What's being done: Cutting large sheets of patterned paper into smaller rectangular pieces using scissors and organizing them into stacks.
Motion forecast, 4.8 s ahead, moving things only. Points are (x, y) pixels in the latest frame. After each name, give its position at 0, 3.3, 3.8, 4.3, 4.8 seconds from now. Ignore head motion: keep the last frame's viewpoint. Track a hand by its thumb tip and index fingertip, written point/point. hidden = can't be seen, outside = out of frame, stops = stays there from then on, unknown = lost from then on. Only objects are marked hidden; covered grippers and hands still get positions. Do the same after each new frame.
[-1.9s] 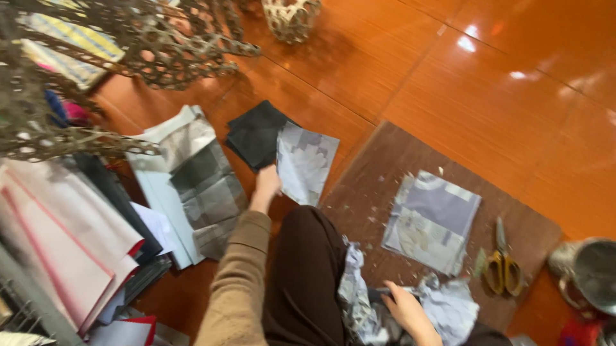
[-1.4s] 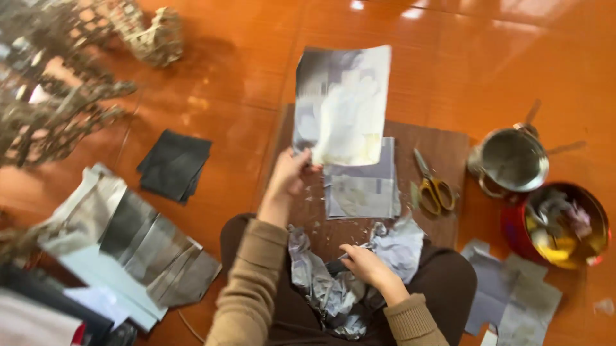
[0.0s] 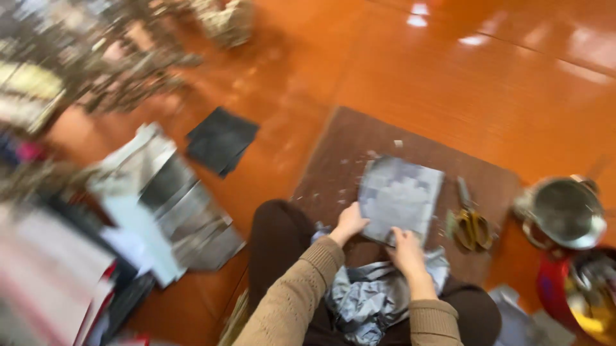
large folded floral paper sheets: hidden (55, 221) outside outside (223, 261)
left hand: (370, 220)/(362, 207) (93, 243)/(70, 235) (4, 244)/(3, 243) outside (19, 208)/(30, 191)

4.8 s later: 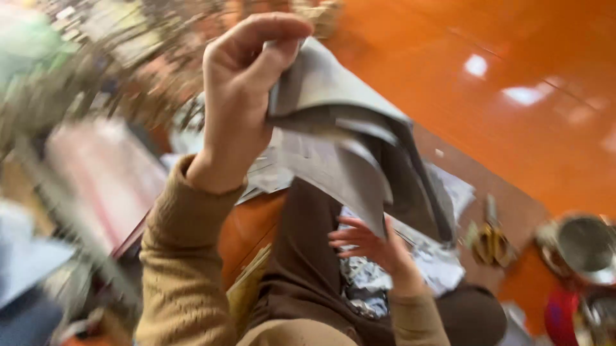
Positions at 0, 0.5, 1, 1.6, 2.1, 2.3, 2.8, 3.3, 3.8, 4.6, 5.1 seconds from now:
gold-handled scissors: (491, 235) (491, 235) (491, 235) (491, 235) (491, 235) (491, 235) (501, 247) (414, 211) (417, 216) (415, 212) (414, 211)
large folded floral paper sheets: (361, 144) (461, 174) (434, 170) (450, 167) (439, 172) (439, 174) (434, 175) (429, 162) (422, 167) (420, 164) (420, 162)
left hand: (294, 38)/(307, 28) (377, 181)/(383, 150) (424, 175)/(421, 183) (395, 153)/(391, 152) (380, 154)/(390, 141) (415, 199)/(416, 172) (396, 183)/(407, 171) (336, 140)/(339, 124) (328, 140)/(326, 129) stops
right hand: (387, 215)/(339, 222) (461, 227)/(476, 214) (401, 194)/(414, 184) (505, 228)/(514, 207) (496, 255)/(499, 252) (493, 248)/(510, 237) (496, 245)/(512, 246) (408, 223)/(427, 206) (405, 227)/(426, 211) (404, 223)/(424, 209) (403, 222)/(424, 207)

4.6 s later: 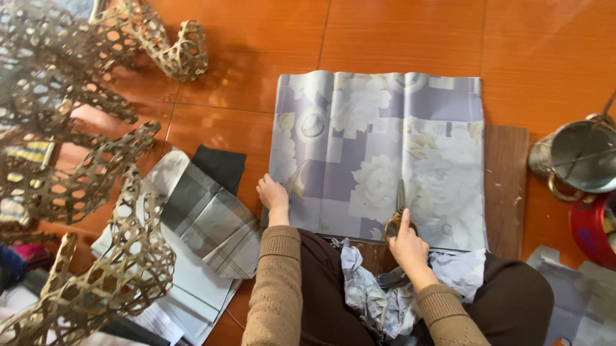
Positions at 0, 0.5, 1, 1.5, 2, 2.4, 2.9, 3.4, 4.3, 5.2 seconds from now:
gold-handled scissors: (399, 215) (399, 216) (399, 215) (401, 217) (505, 213) (521, 214) stops
left hand: (276, 184)/(266, 175) (275, 183)/(268, 177) (275, 183)/(268, 175) (315, 176)/(307, 163) (407, 253)/(412, 239) (400, 250)/(407, 235) (400, 250)/(407, 234) (401, 250)/(408, 235) (401, 251)/(408, 235) (402, 246)/(408, 235)
right hand: (395, 237)/(406, 210) (394, 239)/(405, 210) (395, 238)/(406, 209) (395, 236)/(406, 207) (491, 223)/(509, 210) (482, 229)/(480, 226) (481, 231)/(483, 222) (482, 230)/(483, 218) (476, 229)/(479, 223) (482, 220)/(482, 219)

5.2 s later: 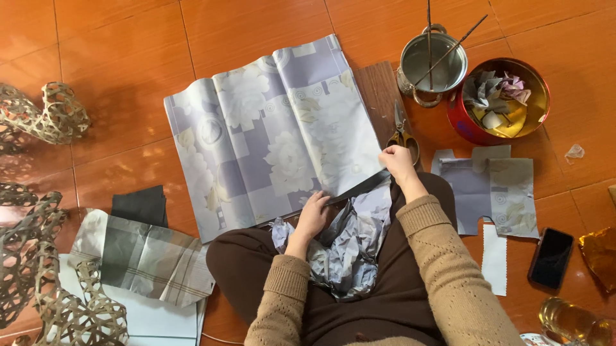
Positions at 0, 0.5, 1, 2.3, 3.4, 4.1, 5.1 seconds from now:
gold-handled scissors: (401, 136) (401, 136) (400, 142) (333, 233) (324, 198) (318, 175) (311, 145)
left hand: (328, 208)/(330, 196) (303, 191)/(322, 194) (315, 194)/(316, 198) (309, 189)/(303, 200) (314, 195)/(313, 203) (313, 194)/(310, 201) (312, 196)/(308, 198)
right hand: (380, 156)/(380, 155) (373, 155)/(368, 132) (396, 163)/(405, 139) (324, 223)/(320, 231) (315, 189)/(314, 198) (307, 165)/(308, 173) (298, 136)/(303, 149)

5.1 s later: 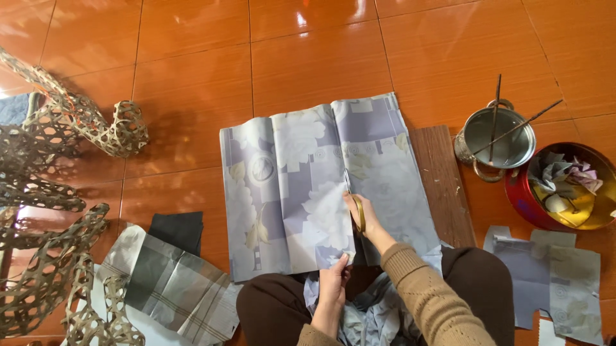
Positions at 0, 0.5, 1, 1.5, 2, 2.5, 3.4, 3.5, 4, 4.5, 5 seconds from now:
gold-handled scissors: (354, 203) (348, 188) (350, 167) (346, 155) (344, 137) (342, 127) (416, 195) (420, 199) (365, 306) (356, 293) (355, 279)
large folded floral paper sheets: (327, 187) (326, 185) (323, 187) (321, 186) (322, 186) (327, 186) (253, 201) stops
left hand: (347, 255)/(342, 255) (340, 260)/(335, 256) (337, 263)/(333, 261) (336, 262)/(329, 257) (339, 266)/(330, 258) (342, 267)/(336, 262) (335, 244)/(333, 248) (336, 244)/(334, 248) (336, 238)/(333, 241) (348, 246)/(344, 249) (344, 243)/(342, 258)
right hand: (343, 193)/(346, 205) (340, 173)/(343, 190) (339, 148)/(336, 167) (335, 141)/(336, 155) (331, 121)/(342, 138) (331, 116)/(338, 130) (410, 202)/(415, 189) (413, 204)/(423, 190) (359, 291)/(350, 298) (346, 277)/(343, 289) (347, 265)/(340, 276)

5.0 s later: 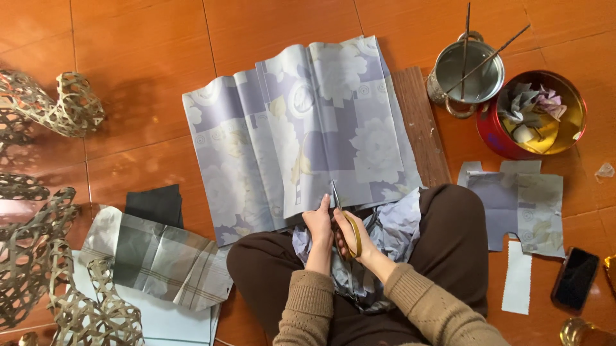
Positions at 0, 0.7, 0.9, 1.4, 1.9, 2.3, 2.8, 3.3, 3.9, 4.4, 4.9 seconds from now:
gold-handled scissors: (345, 223) (344, 205) (339, 199) (338, 184) (339, 160) (334, 152) (332, 133) (330, 120) (321, 109) (318, 94) (309, 90)
cut floral paper panel: (332, 130) (338, 131) (336, 130) (338, 132) (338, 133) (336, 133) (337, 133) (337, 134) (332, 136) (330, 141) (325, 144)
left hand: (330, 191)/(331, 205) (319, 193)/(321, 205) (321, 194)/(322, 204) (324, 198)/(321, 196) (325, 201)/(319, 200) (325, 201)/(320, 202) (324, 204)/(320, 205) (325, 205)/(319, 204) (326, 208)/(322, 210) (327, 215)/(320, 212) (326, 218)/(312, 216)
right hand: (336, 211)/(330, 223) (337, 190)/(330, 204) (332, 183)/(328, 199) (329, 169)/(330, 186) (330, 142)/(323, 164) (327, 137)/(325, 153) (324, 113)/(314, 134) (321, 102)/(315, 115) (309, 95)/(316, 113) (305, 71)/(305, 83) (296, 76)/(302, 93)

